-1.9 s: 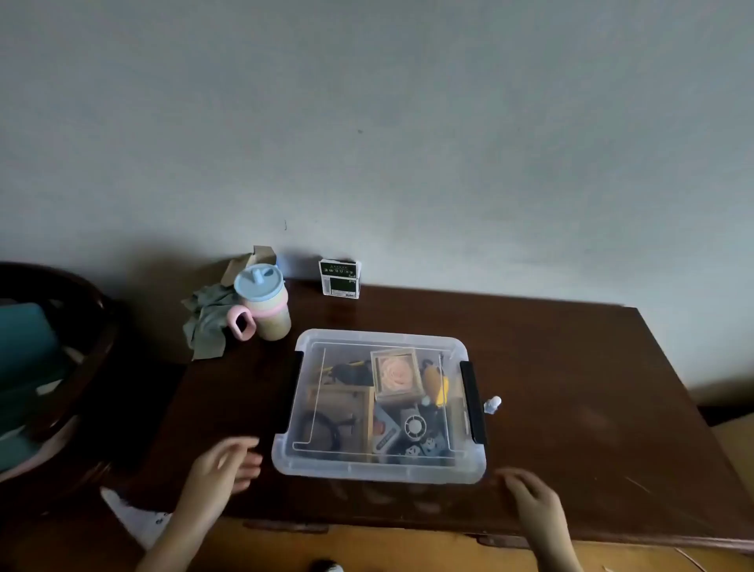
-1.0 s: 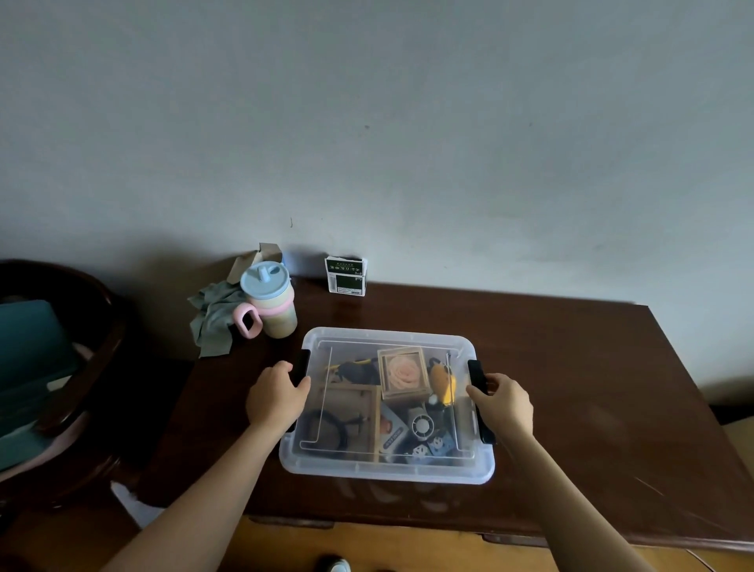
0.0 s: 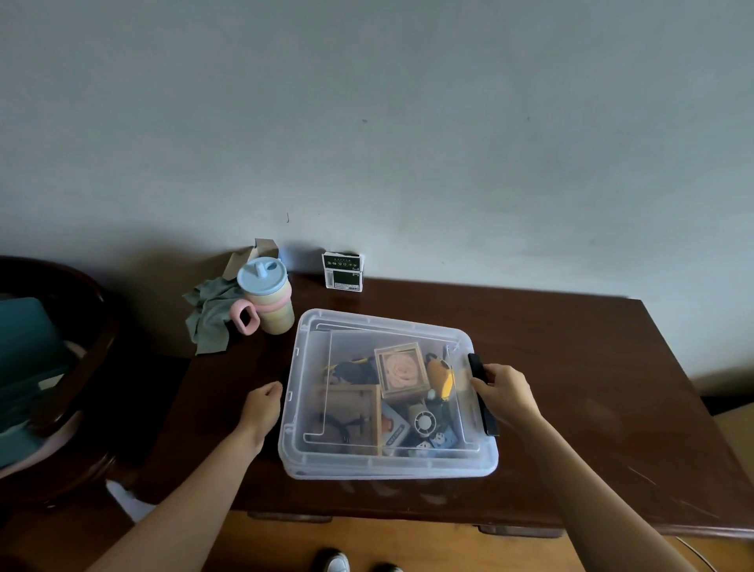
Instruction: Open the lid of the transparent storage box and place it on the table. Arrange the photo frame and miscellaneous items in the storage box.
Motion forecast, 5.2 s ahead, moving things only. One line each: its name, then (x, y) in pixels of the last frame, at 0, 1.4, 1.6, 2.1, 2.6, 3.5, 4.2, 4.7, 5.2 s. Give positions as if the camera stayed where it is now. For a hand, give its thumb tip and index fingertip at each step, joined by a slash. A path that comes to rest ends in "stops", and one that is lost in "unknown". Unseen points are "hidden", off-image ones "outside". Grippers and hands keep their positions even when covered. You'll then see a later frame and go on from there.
clear plastic box lid: (388, 395) (390, 403) (390, 395) (475, 294) (552, 323) (604, 422) stops
left hand: (283, 387)/(294, 396) (311, 390)/(310, 375) (304, 383)/(298, 362) (363, 304)/(377, 304) (527, 314)/(532, 304) (566, 435)/(560, 418) (570, 429)/(555, 415) (461, 350)/(479, 349) (342, 386)/(365, 383)
right hand: (474, 378)/(473, 383) (476, 391)/(467, 395) (469, 382)/(474, 376) (540, 356)/(552, 341) (610, 395)/(608, 379) (700, 484)/(695, 477) (682, 476)/(690, 466) (547, 379)/(534, 373) (437, 373)/(424, 367)

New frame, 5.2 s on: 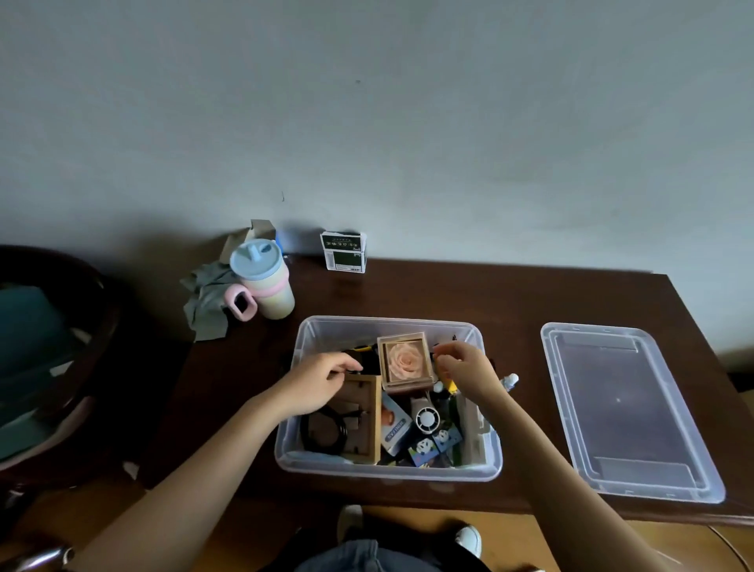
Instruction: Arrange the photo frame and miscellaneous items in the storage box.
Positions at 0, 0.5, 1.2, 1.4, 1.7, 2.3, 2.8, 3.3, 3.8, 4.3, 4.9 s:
pink rose display box: (404, 362) (404, 362) (404, 362) (404, 362) (404, 361) (384, 351) (352, 339) (373, 351) (364, 351) stops
small white bottle: (509, 382) (509, 382) (509, 382) (508, 383) (511, 363) (469, 319) (443, 332) (456, 330) (476, 339) (476, 343) (469, 344)
left hand: (341, 374)/(365, 371) (352, 389)/(366, 373) (380, 406)/(380, 383) (388, 378)/(393, 353) (407, 387)/(409, 330) (386, 371)/(389, 310) (348, 356)/(355, 293) (371, 373)/(375, 318) (429, 363)/(444, 351) (449, 396)/(433, 367) (426, 384)/(427, 375)
right hand: (442, 359)/(428, 352) (432, 371)/(429, 383) (515, 364)/(519, 358) (510, 377)/(516, 373) (512, 360)/(513, 358) (469, 314)/(470, 319) (440, 325)/(444, 333) (451, 324)/(457, 333) (473, 330)/(478, 339) (472, 338)/(479, 345) (473, 338)/(476, 344)

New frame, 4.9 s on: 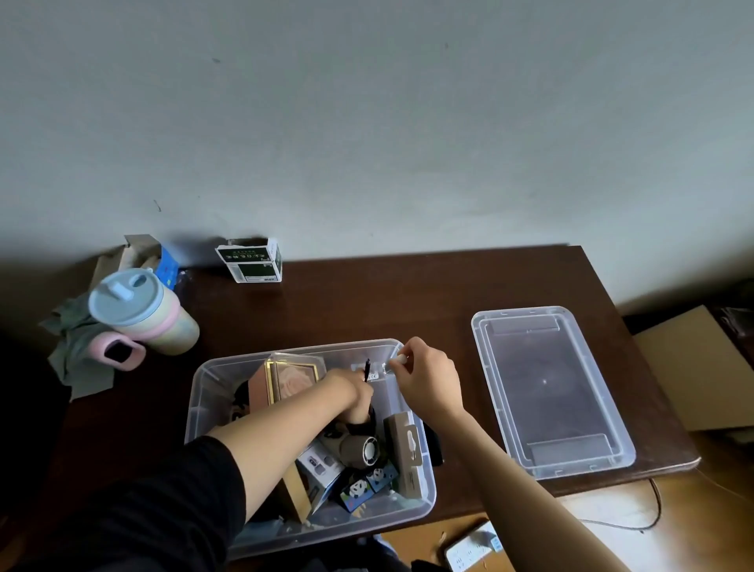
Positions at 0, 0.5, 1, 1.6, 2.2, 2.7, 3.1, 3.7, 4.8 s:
small white bottle: (397, 362) (392, 363) (388, 367) hidden hidden (371, 376) (375, 375) hidden hidden
left hand: (357, 409)/(360, 393) (340, 411)/(336, 399) (356, 395)/(360, 390) (344, 400)/(358, 385) (342, 408)/(344, 402) (344, 409)/(358, 396) (342, 408)/(353, 400) (344, 408)/(353, 401) (283, 423)/(276, 364)
right hand: (400, 357)/(404, 361) (395, 360)/(398, 364) (396, 364)/(399, 375) (395, 378)/(389, 382) (372, 369)/(369, 371) (371, 390)/(377, 387) (365, 390)/(375, 382) (363, 386)/(371, 380) (365, 392)/(366, 402)

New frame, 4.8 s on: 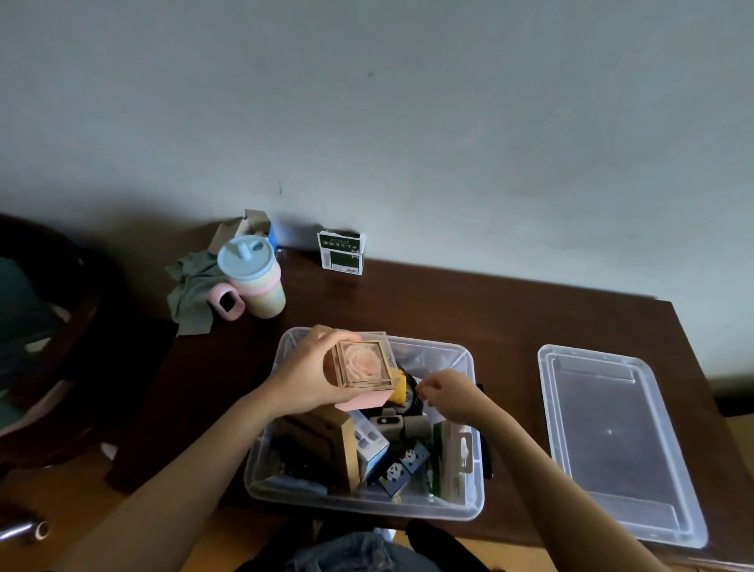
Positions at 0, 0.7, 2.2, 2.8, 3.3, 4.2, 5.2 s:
pink rose display box: (363, 369) (313, 348) (291, 365) stops
yellow tape measure: (399, 387) (388, 383) (373, 367) (368, 372) hidden hidden (355, 389)
green and white package: (455, 462) (455, 462) (439, 386) (430, 386) (386, 362) (380, 363) (402, 367)
blue and white blister card: hidden hidden (412, 405) (408, 413) (407, 413) (395, 419) (403, 409)
left hand: (359, 392)/(359, 340) (301, 375)/(299, 319) (399, 395)/(397, 388) (399, 404)/(402, 386) (394, 412)/(404, 386) (387, 418)/(391, 392) (377, 345)/(369, 376)
right hand: (429, 388)/(426, 399) (405, 398)/(405, 404) (450, 362)/(455, 344) (435, 386)/(433, 370) (402, 369)/(394, 348) (400, 378)/(389, 356) (415, 397)/(419, 374)

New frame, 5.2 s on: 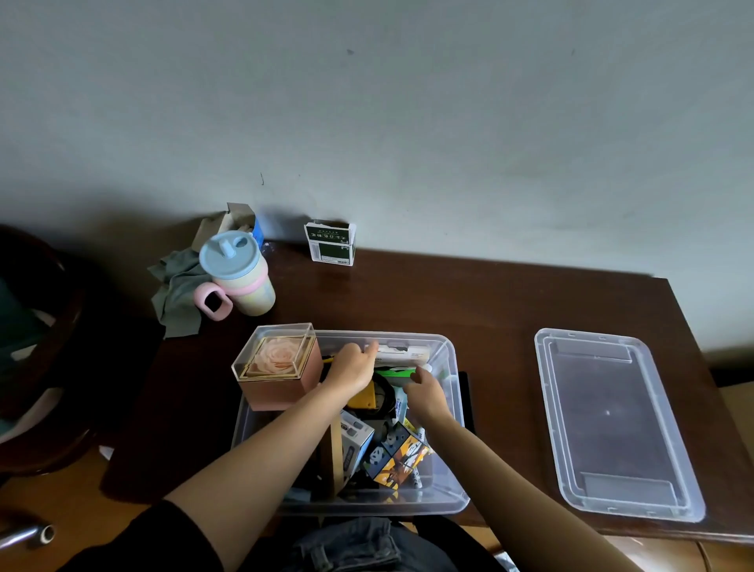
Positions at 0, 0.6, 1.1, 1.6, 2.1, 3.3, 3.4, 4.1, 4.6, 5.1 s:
cartoon panda puzzle cube: (395, 455) (395, 455) (395, 455) (395, 455) (395, 455) (395, 455) (395, 455) (392, 458) (391, 403) (366, 382)
blue and white blister card: (399, 405) (399, 405) (401, 411) (396, 410) hidden hidden hidden hidden (369, 464) (369, 464)
left hand: (372, 339)/(365, 372) (361, 371)/(355, 391) (370, 411)/(408, 389) (373, 406)/(381, 400) (371, 417)/(381, 396) (361, 417)/(392, 403) (361, 418)/(391, 406) (372, 417)/(388, 408) (369, 337)/(384, 348) (350, 330)/(365, 322)
right hand: (413, 390)/(416, 366) (408, 410)/(406, 412) (408, 415)/(407, 424) (414, 424)/(406, 428) (415, 424)/(410, 434) (414, 391)/(409, 387) (405, 389)/(408, 393) (400, 461)/(386, 421) (394, 386)/(390, 368) (358, 363)/(373, 368)

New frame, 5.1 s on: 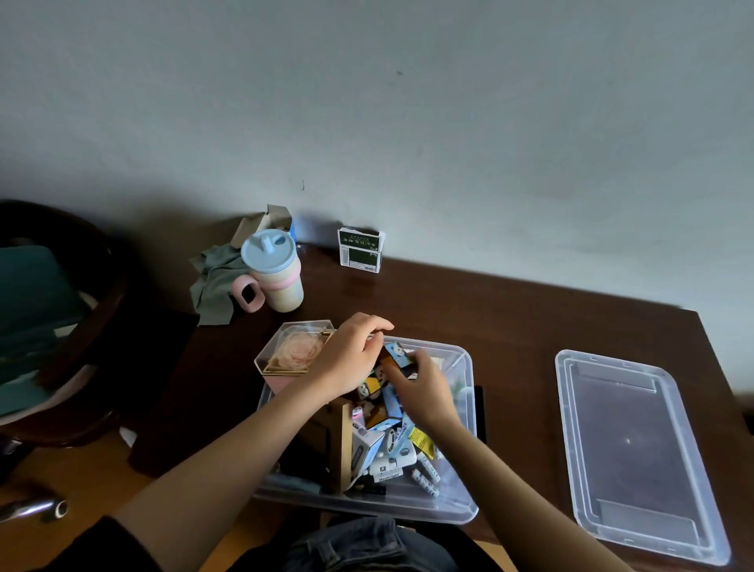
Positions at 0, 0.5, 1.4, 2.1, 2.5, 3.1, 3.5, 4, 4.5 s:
cartoon panda puzzle cube: (386, 383) (363, 411) (353, 368) stops
left hand: (376, 329)/(391, 324) (403, 371)/(414, 371) (386, 410)/(405, 407) (377, 420)/(401, 413) (374, 414)/(392, 413) (367, 415)/(407, 412) (381, 417)/(406, 420) (360, 419)/(395, 409) (376, 416)/(399, 420)
right hand: (382, 362)/(395, 369) (376, 411)/(368, 403) (426, 435)/(423, 429) (415, 439)/(413, 443) (426, 433)/(416, 422) (415, 398)/(422, 403) (423, 473)/(424, 450) (425, 418)/(422, 400) (403, 483)/(411, 469)

